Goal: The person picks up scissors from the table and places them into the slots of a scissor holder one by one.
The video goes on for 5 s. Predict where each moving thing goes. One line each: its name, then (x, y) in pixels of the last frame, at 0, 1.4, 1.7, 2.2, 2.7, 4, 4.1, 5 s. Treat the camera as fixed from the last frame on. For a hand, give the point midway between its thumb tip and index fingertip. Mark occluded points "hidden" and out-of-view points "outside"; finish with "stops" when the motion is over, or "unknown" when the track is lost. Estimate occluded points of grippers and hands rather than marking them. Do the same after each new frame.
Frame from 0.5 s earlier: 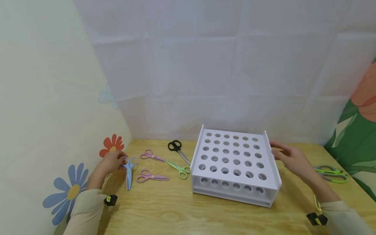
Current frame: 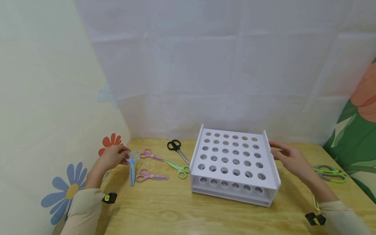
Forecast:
blue scissors: (132, 164) (147, 149) (156, 147) (166, 147) (173, 143) (200, 134) (201, 134) (201, 147)
left hand: (124, 153) (137, 139) (147, 139) (156, 138) (162, 132) (191, 122) (192, 124) (192, 141)

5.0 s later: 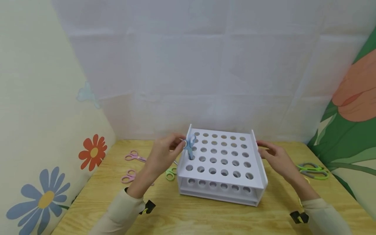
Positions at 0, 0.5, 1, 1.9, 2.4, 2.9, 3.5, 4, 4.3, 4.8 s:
blue scissors: (189, 147) (191, 150) (192, 153) stops
pink scissors: (133, 178) (133, 178) (133, 178) (133, 178) (133, 178) (133, 178) (133, 178) (132, 186) stops
left hand: (180, 142) (181, 148) (182, 152) (172, 143) (151, 155) (129, 167) (123, 182) stops

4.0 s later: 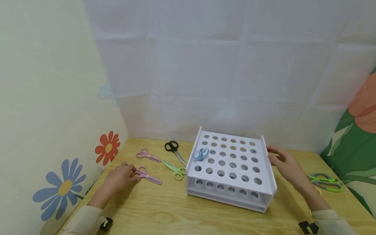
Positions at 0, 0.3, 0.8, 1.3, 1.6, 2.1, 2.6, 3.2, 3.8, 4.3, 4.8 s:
pink scissors: (147, 176) (146, 176) (146, 177) (148, 175) (150, 174) (152, 171) (154, 169) (157, 166) (159, 159) (165, 153) (174, 146)
left hand: (132, 177) (131, 177) (131, 177) (133, 174) (134, 172) (138, 167) (141, 163) (143, 160) (149, 153) (154, 147) (160, 142)

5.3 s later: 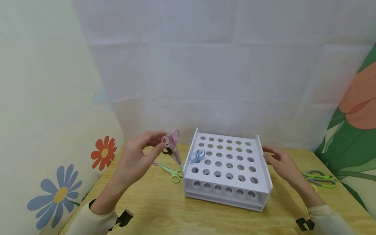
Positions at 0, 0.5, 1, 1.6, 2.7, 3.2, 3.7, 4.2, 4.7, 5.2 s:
pink scissors: (173, 145) (182, 147) (187, 153) (192, 160) (194, 162) (200, 160) stops
white scissor holder with holes: (226, 166) (226, 166) (226, 166) (226, 166) (227, 165) (230, 163) (232, 162) stops
left hand: (159, 141) (168, 144) (173, 149) (181, 156) (184, 159) (174, 154) (171, 160) (172, 168) (172, 172) (175, 172)

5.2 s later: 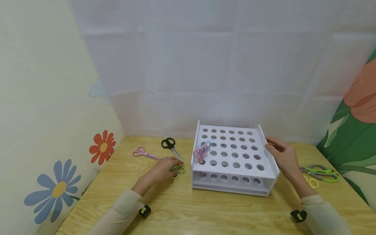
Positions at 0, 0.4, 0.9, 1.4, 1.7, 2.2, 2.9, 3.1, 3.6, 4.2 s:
light green scissors: (177, 170) (175, 173) (173, 173) (171, 175) (169, 177) (166, 173) (165, 155) (165, 152) (168, 142) (182, 126)
left hand: (175, 167) (173, 171) (171, 171) (170, 173) (168, 175) (168, 169) (162, 151) (162, 148) (162, 138) (175, 122)

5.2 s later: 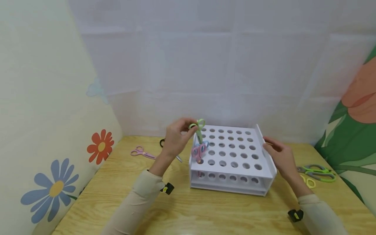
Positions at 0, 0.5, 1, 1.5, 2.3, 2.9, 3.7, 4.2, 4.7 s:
light green scissors: (199, 131) (200, 133) (203, 139) stops
left hand: (191, 126) (192, 130) (195, 136) (195, 136) (189, 130) (178, 132) (149, 140) (138, 145) (132, 151)

